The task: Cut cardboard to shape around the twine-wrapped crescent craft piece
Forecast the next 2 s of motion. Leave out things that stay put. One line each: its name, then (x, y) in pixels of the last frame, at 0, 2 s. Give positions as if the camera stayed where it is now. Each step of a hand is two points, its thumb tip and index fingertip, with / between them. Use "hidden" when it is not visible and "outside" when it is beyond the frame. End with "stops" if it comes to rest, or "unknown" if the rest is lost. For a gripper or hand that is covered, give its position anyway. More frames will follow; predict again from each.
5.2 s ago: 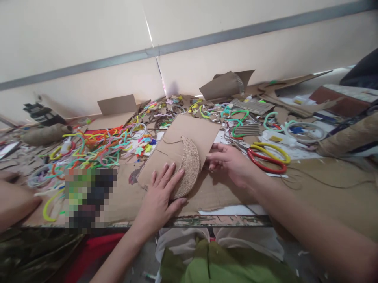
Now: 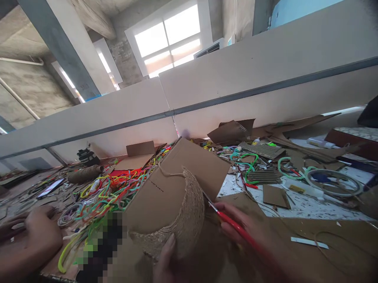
cardboard piece with twine crescent: (174, 200) (183, 204)

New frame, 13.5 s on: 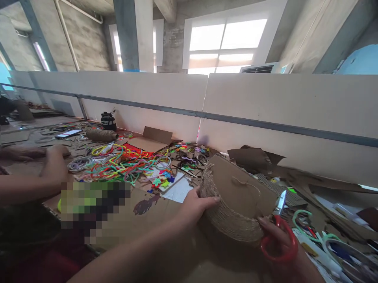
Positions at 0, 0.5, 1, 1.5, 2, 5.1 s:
cardboard piece with twine crescent: (237, 198) (243, 197) (239, 195) (234, 196) (235, 198) (232, 191)
scissors with red and yellow handles: (279, 230) (281, 232) (281, 235) (277, 236) (276, 234) (273, 235)
left hand: (223, 200)/(218, 190) (232, 207)/(224, 187) (234, 213)/(229, 197) (223, 206)/(223, 195) (219, 203)/(223, 198) (234, 215)/(228, 201)
right hand: (268, 234)/(264, 225) (261, 237)/(265, 224) (264, 227)/(268, 224) (260, 221)/(264, 218) (258, 218)/(266, 218) (256, 216)/(257, 218)

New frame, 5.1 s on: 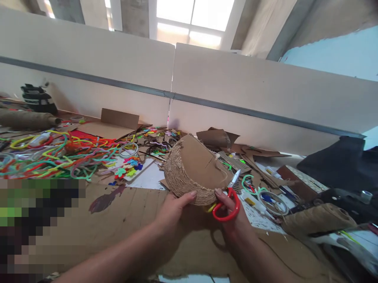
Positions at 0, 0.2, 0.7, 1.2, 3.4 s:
cardboard piece with twine crescent: (197, 171) (190, 165) (190, 171) (189, 167) (182, 163)
scissors with red and yellow handles: (227, 200) (233, 196) (226, 193) (232, 192) (228, 218)
left hand: (197, 192)/(194, 180) (190, 187)/(185, 174) (188, 190)/(186, 178) (181, 186)/(183, 178) (163, 177)/(165, 172)
right hand: (216, 189)/(216, 190) (221, 186)/(225, 181) (219, 194)/(218, 182) (218, 189)/(223, 180) (215, 225)/(211, 217)

